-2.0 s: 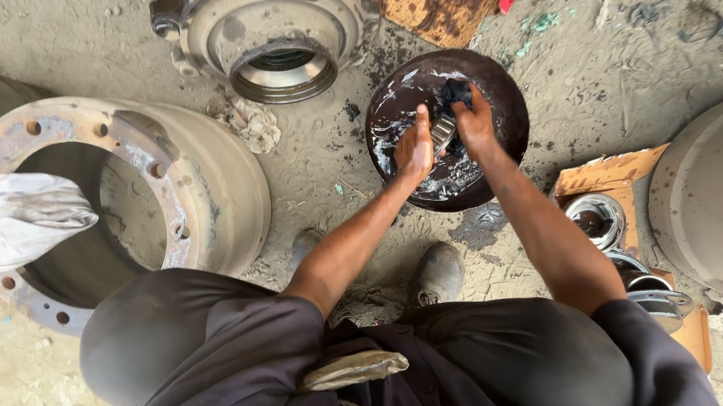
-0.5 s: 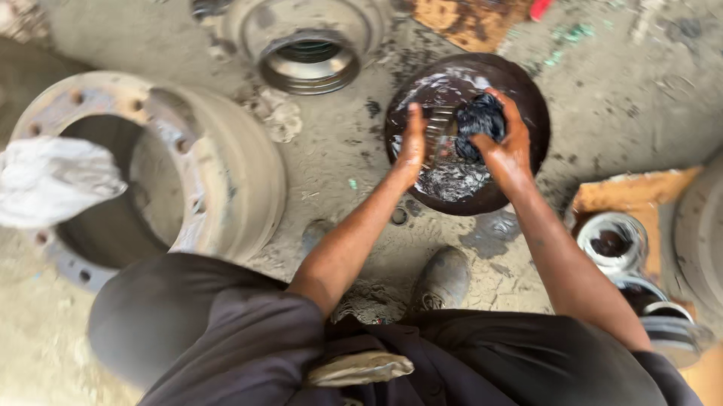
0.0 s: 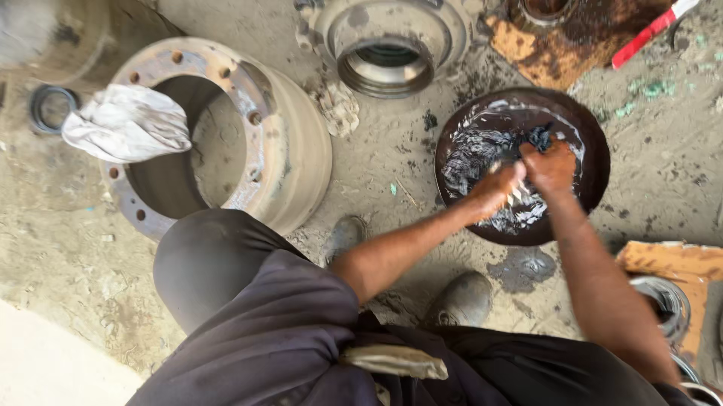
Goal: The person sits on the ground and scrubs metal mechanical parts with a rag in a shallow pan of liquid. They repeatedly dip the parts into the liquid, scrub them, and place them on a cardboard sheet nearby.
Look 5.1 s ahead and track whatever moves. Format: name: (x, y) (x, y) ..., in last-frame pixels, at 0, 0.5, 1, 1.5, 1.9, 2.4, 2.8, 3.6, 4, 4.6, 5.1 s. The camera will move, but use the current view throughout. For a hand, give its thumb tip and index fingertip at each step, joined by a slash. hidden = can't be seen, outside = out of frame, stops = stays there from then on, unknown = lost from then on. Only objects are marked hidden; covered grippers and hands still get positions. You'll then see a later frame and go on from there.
large tapered roller bearing: (514, 184) (530, 176) (555, 149) (553, 152) (557, 169) (542, 170) (535, 174) (490, 165) (492, 149) (499, 158) (506, 162)
dark wet rag: (539, 139) (549, 149) (573, 123) (567, 137) (573, 175) (570, 167) (563, 165) (510, 185) (492, 188) (518, 197) (517, 152)
left hand: (518, 163)/(525, 168) (538, 163)/(545, 160) (554, 136)/(519, 143) (550, 163)/(540, 154) (535, 166)/(535, 160) (531, 165)/(530, 144) (524, 179)/(538, 131) (478, 180)/(491, 124) (490, 167)/(488, 112) (481, 111)/(506, 130) (495, 134)/(515, 142)
right hand: (519, 150)/(541, 164) (545, 147)/(556, 134) (602, 128)/(591, 121) (599, 121)/(568, 124) (616, 136)/(610, 148) (587, 138)/(582, 143) (587, 147)/(567, 152) (503, 184)/(530, 176) (493, 211)/(510, 175) (534, 200)/(537, 192) (518, 155)/(525, 155)

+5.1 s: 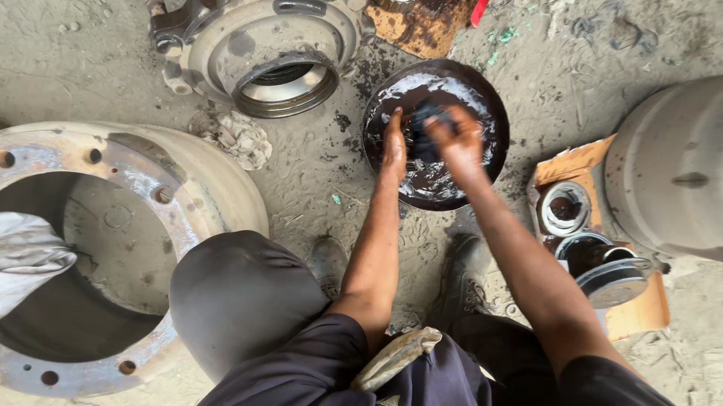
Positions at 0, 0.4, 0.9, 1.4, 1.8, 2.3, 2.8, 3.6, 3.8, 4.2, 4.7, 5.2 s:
large tapered roller bearing: (411, 135) (425, 136) (418, 146) (427, 137) (430, 134) (422, 135) (415, 137) (409, 135) (408, 142) (418, 121) (422, 119) (425, 137)
dark wet rag: (428, 126) (440, 115) (436, 129) (446, 140) (442, 146) (441, 131) (437, 169) (442, 142) (425, 125) (431, 157) (456, 127) (440, 143)
left hand: (395, 113)/(410, 115) (404, 115)/(416, 117) (398, 109)/(422, 120) (388, 109)/(419, 119) (408, 111)/(420, 113) (414, 113)/(419, 122) (390, 114)/(396, 121) (397, 122)/(407, 121) (406, 123)/(413, 122) (414, 108)/(415, 110) (405, 105)/(416, 107) (406, 100)/(419, 126)
right hand: (431, 128)/(435, 126) (444, 115)/(451, 109) (455, 113)/(452, 103) (470, 101)/(457, 102) (469, 107)/(466, 104) (449, 104)/(449, 104) (425, 164)/(441, 142) (452, 129)/(451, 122) (433, 131)/(445, 99) (430, 166)/(440, 140) (449, 140)/(457, 123) (455, 121)/(440, 122)

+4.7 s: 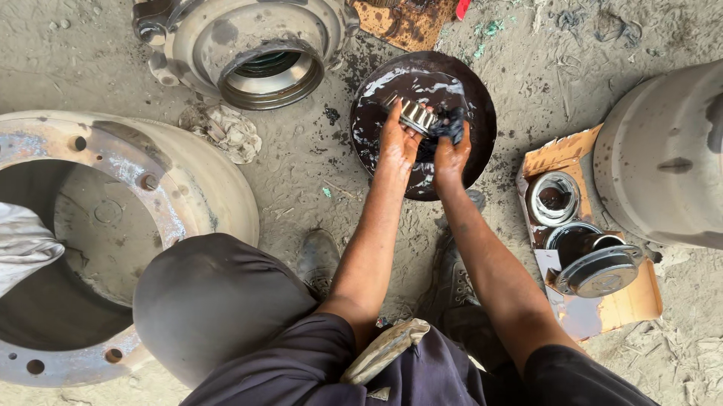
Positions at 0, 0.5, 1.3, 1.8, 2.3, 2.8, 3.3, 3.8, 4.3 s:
large tapered roller bearing: (416, 117) (419, 135) (427, 141) (415, 142) (411, 140) (403, 138) (410, 132) (418, 133) (418, 127)
dark wet rag: (450, 124) (434, 141) (463, 109) (425, 116) (438, 131) (432, 151) (445, 141) (440, 112) (458, 125)
left hand: (399, 104)/(410, 106) (399, 99)/(412, 124) (415, 104)/(415, 128) (400, 96)/(403, 131) (371, 100)/(390, 121) (384, 105)/(399, 119) (405, 109)/(413, 118) (419, 118)/(424, 123) (426, 118)/(426, 116)
right hand: (442, 137)/(450, 120) (449, 119)/(434, 120) (449, 104)/(445, 110) (413, 115)/(422, 111) (430, 130)/(449, 111) (419, 172)/(423, 134) (449, 131)/(451, 128) (420, 112)/(425, 105) (450, 118)/(458, 109)

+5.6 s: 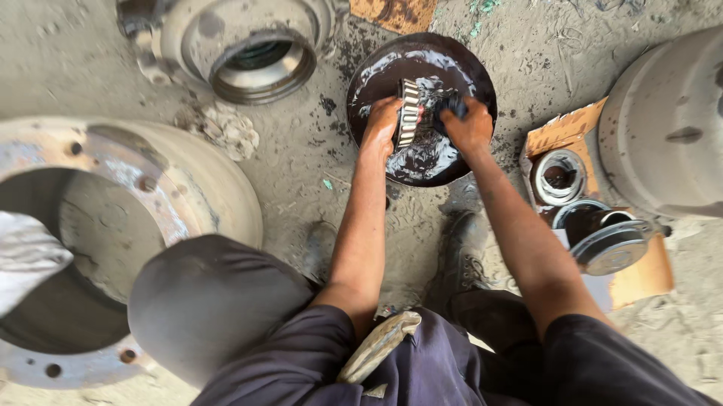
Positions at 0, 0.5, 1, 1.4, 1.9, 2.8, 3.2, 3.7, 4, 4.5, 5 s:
dark wet rag: (448, 112) hidden hidden hidden hidden (460, 139) (429, 135) (442, 126) (436, 134) (374, 107) (448, 112)
left hand: (401, 99)/(414, 102) (390, 95)/(404, 102) (394, 80)/(402, 93) (404, 76)/(424, 98) (398, 78)/(421, 100) (409, 80)/(423, 99) (400, 77)/(421, 94) (397, 78)/(416, 86) (403, 84)/(416, 90) (393, 87)/(395, 96) (397, 86)/(406, 103)
right hand: (444, 114)/(451, 111) (405, 104)/(429, 86) (394, 153)/(409, 95) (449, 91)/(414, 109) (433, 86)/(415, 111) (420, 103)/(424, 96) (421, 153)/(433, 119) (429, 149)/(431, 121) (435, 117)/(440, 109) (352, 110)/(363, 88) (446, 91)/(441, 93)

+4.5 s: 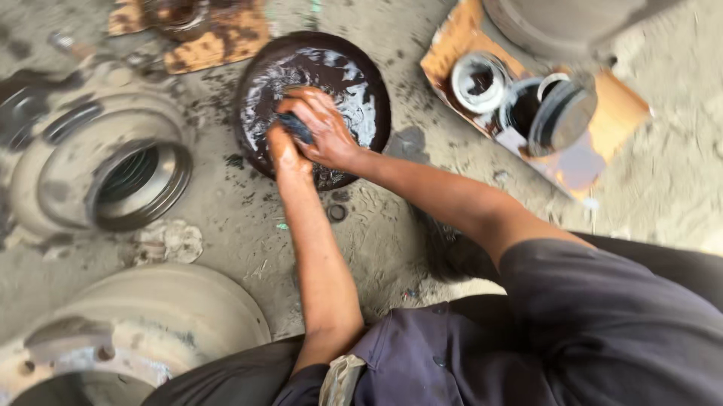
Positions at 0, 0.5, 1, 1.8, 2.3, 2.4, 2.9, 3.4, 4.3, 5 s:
large tapered roller bearing: (339, 104) (354, 102) (345, 89) (333, 93) (347, 98) (355, 98) (389, 112) (471, 118) (524, 126) (509, 126)
dark wet rag: (296, 126) (382, 84) (379, 123) (361, 149) stops
left hand: (324, 86)/(333, 91) (317, 88)/(338, 97) (294, 93)/(321, 98) (285, 88)/(314, 90) (317, 69)/(338, 79) (319, 63)/(337, 76) (340, 84)/(339, 82) (324, 108)/(309, 106) (332, 117)/(324, 115) (322, 114)/(318, 112)
right hand: (287, 134)/(282, 110) (374, 62)/(374, 64) (384, 95)/(393, 95) (356, 65)/(354, 79) (373, 81)/(392, 62) (370, 83)/(395, 68) (364, 116)/(381, 103) (435, 141)/(452, 121) (538, 132)/(544, 133) (523, 138)/(541, 131)

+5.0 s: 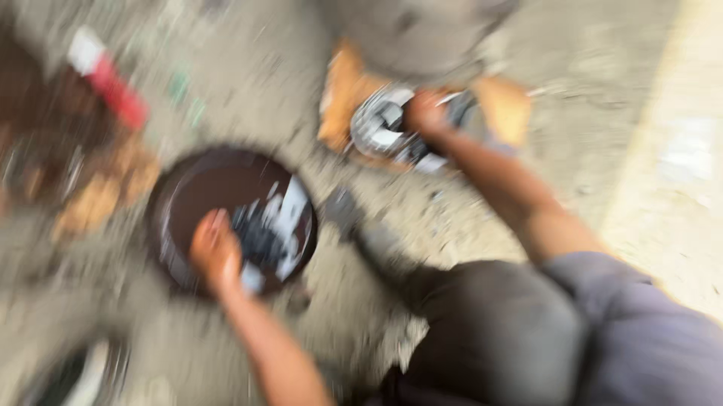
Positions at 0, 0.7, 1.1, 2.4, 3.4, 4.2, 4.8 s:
large tapered roller bearing: (384, 122) (387, 121) (318, 142) stops
small tapered roller bearing: (40, 175) (40, 175) (40, 175) hidden (201, 203) (214, 196) (217, 206)
dark wet rag: (258, 235) (258, 235) (238, 236) (216, 248) (136, 237) (162, 233) (142, 279)
left hand: (222, 216)/(218, 215) (243, 216)/(232, 218) (275, 219)/(253, 211) (269, 205)/(249, 193) (215, 190)/(183, 190) (205, 187)/(197, 192) (164, 231)/(174, 227)
right hand: (405, 119)/(414, 105) (410, 117)/(423, 100) (273, 113)/(264, 107) unknown

